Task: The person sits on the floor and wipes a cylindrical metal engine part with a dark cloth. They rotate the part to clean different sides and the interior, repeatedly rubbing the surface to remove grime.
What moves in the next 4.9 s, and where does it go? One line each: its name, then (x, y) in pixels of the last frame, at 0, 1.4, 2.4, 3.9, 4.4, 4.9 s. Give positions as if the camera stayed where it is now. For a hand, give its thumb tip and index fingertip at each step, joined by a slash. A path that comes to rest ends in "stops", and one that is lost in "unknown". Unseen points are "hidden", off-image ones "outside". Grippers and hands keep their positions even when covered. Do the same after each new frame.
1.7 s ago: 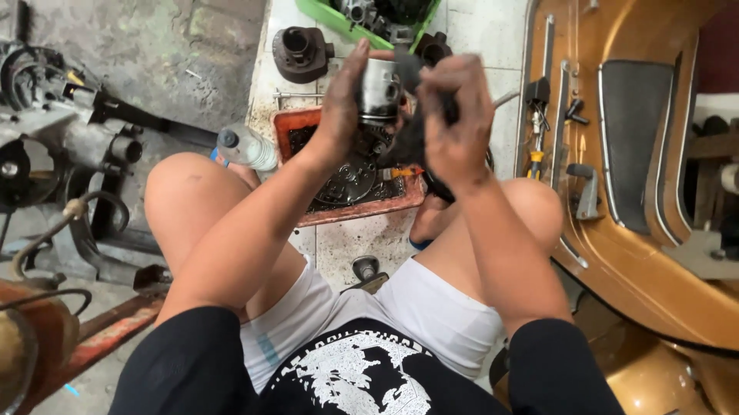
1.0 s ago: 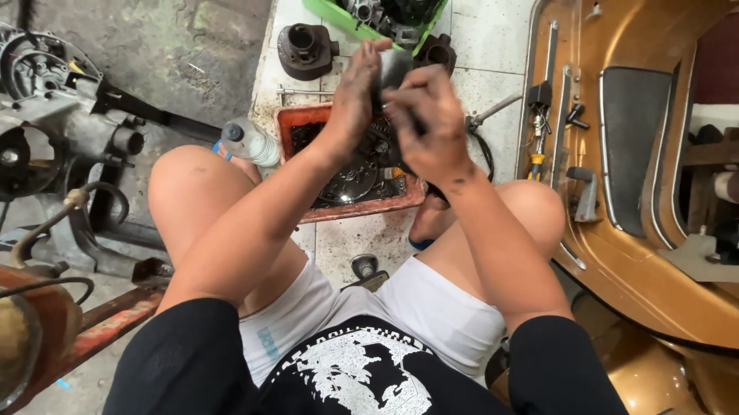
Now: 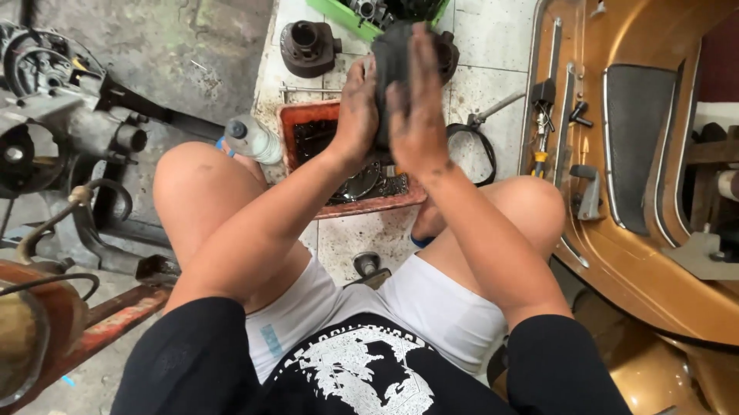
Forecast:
silver metal piston: (372, 71) (379, 47) (371, 69) (403, 82) (413, 90) (395, 82)
dark cloth rag: (393, 75) (397, 76) (389, 84) (430, 81) (431, 84) (410, 102)
left hand: (378, 68)/(390, 68) (358, 43)/(365, 23) (391, 74)/(394, 62) (405, 104)/(404, 51) (410, 113)/(412, 58) (398, 97)/(404, 59)
right hand: (398, 85)/(412, 32) (396, 86)/(392, 69) (402, 87)/(409, 43) (451, 62)/(407, 45) (440, 55)/(417, 64) (394, 139)/(401, 94)

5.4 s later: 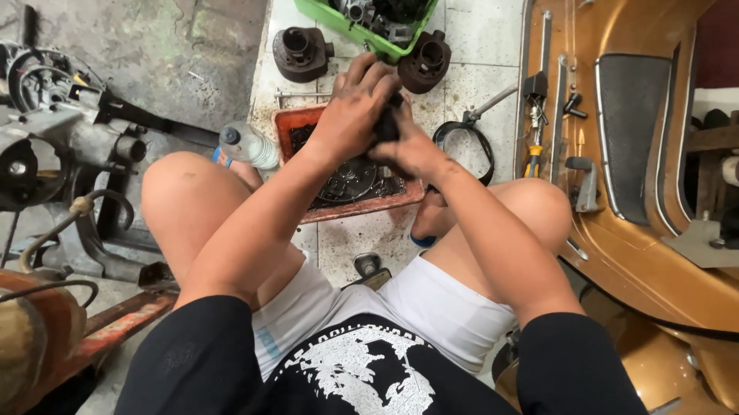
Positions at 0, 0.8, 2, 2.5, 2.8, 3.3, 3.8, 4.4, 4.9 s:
silver metal piston: (379, 79) (379, 75) (358, 66) (367, 69) (372, 71) (381, 74) hidden hidden (376, 64)
dark cloth rag: (389, 118) (388, 100) (402, 93) (372, 73) (358, 73) (406, 70) (382, 89) (373, 81) (417, 73)
left hand: (382, 108)/(395, 80) (362, 89)/(376, 49) (353, 95)/(351, 46) (382, 110)/(388, 59) (378, 106)/(371, 61) (372, 103)/(379, 43) (373, 109)/(367, 61) (360, 48)/(353, 66) (373, 68)/(376, 69)
right hand: (368, 151)/(372, 99) (375, 94)/(378, 71) (433, 65)/(424, 54) (397, 80)/(401, 35) (369, 96)/(373, 69) (408, 96)/(403, 81) (356, 92)/(387, 83) (334, 154)/(350, 102) (401, 70)/(401, 78)

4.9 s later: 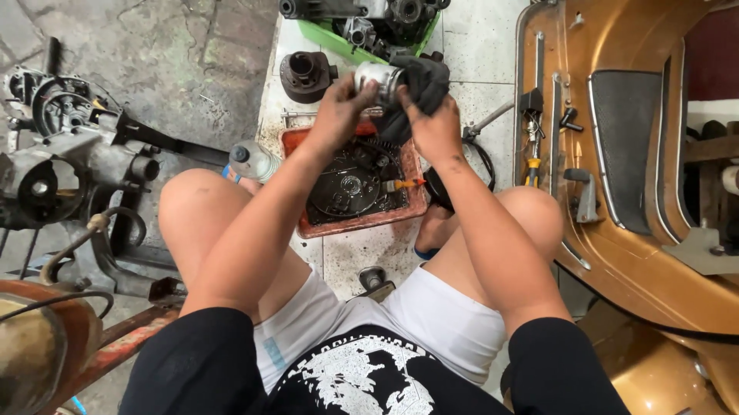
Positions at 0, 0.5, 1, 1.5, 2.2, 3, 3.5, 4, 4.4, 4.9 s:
silver metal piston: (378, 84) (378, 116) (374, 125) (374, 122) (375, 118) (379, 116) (362, 106) (395, 91) (377, 87) (371, 84)
dark cloth rag: (416, 92) (403, 110) (391, 121) (368, 97) (389, 94) (400, 109) (376, 100) (408, 103) (400, 84) (392, 91)
left hand: (374, 89)/(377, 89) (399, 131)/(380, 130) (382, 126)/(383, 119) (372, 125)/(380, 131) (382, 133)/(378, 141) (384, 122)/(380, 127) (364, 97)/(366, 115) (380, 104)/(388, 98) (380, 99)/(381, 99) (360, 80)/(365, 83)
right hand: (401, 89)/(401, 97) (387, 113)/(391, 115) (388, 119)/(383, 131) (350, 118)/(365, 92) (375, 101)/(374, 95) (385, 82)/(397, 105) (353, 129)/(365, 110) (375, 87)/(380, 81) (383, 94)/(385, 87) (391, 53)/(388, 78)

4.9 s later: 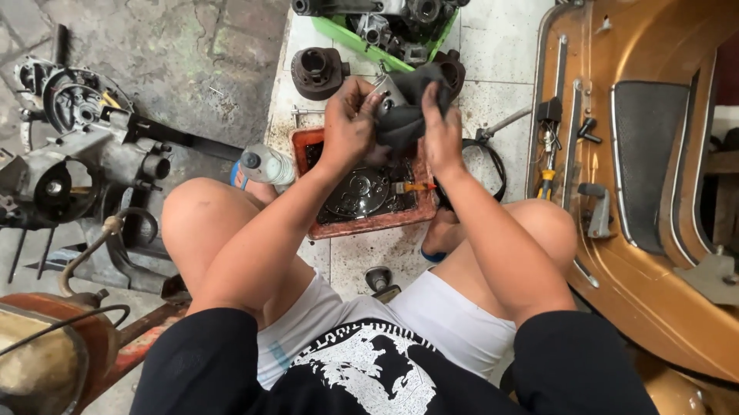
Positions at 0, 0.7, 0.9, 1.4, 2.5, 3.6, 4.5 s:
dark cloth rag: (410, 110) (390, 73) (408, 119) (419, 120) (388, 93) (405, 109) (383, 94)
left hand: (377, 93)/(381, 97) (373, 92)/(383, 83) (375, 90)/(372, 104) (376, 94)/(371, 107) (385, 102)/(387, 104) (415, 126)/(385, 82) (403, 126)/(394, 98)
right hand: (412, 76)/(405, 92) (397, 110)/(394, 78) (416, 96)/(415, 139) (450, 71)/(416, 98) (398, 124)/(414, 74) (410, 93)/(388, 85) (402, 126)/(391, 98)

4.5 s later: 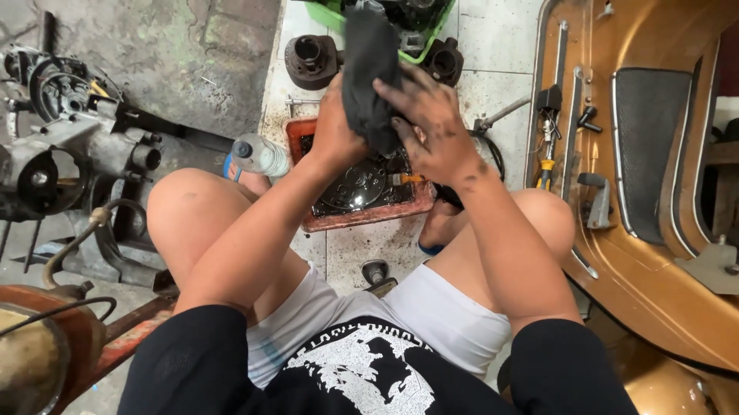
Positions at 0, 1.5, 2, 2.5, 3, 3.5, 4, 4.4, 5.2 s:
silver metal piston: hidden (375, 91) (395, 123) (390, 121) (395, 132) (399, 144) (421, 176) (388, 107) (393, 100)
dark cloth rag: (372, 78) (396, 97) (403, 110) (390, 103) (398, 123) (401, 122) (407, 93) (461, 53) (427, 73)
left hand: (394, 113)/(385, 84) (383, 117)/(378, 87) (396, 141)/(394, 107) (382, 136)/(387, 114) (404, 142)/(397, 134) (409, 154)/(404, 136) (416, 188)/(417, 156) (398, 118)/(398, 84) (407, 104)/(387, 78)
right hand: (393, 112)/(380, 82) (388, 124)/(396, 75) (416, 80)/(401, 73) (396, 93)/(380, 69) (408, 82)/(378, 84) (412, 86)/(385, 76) (436, 64)/(418, 51) (519, 41)/(516, 19) (421, 84)/(408, 72)

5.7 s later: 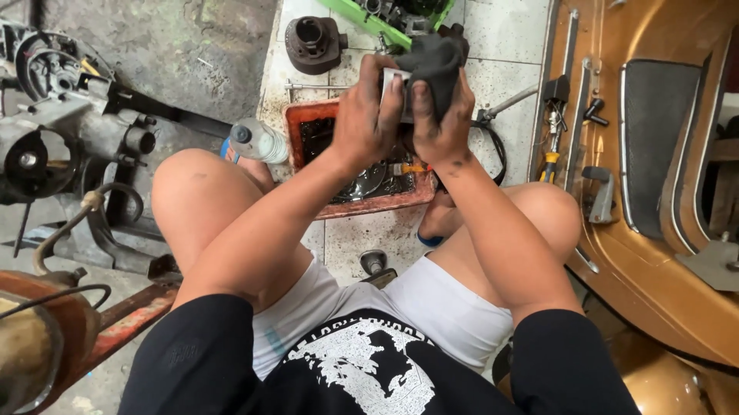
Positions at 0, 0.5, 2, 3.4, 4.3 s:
silver metal piston: (396, 93) hidden (391, 72) hidden (391, 96)
dark cloth rag: (433, 71) (406, 90) (426, 74) (410, 64) (402, 69)
left hand: (395, 83)/(397, 77) (384, 80)/(391, 78) (405, 87)/(383, 51) (401, 94)/(391, 43) (406, 120)/(404, 78)
right hand: (417, 91)/(414, 68) (389, 111)/(401, 77) (432, 57)/(415, 67) (411, 92)/(403, 67) (413, 70)/(398, 58)

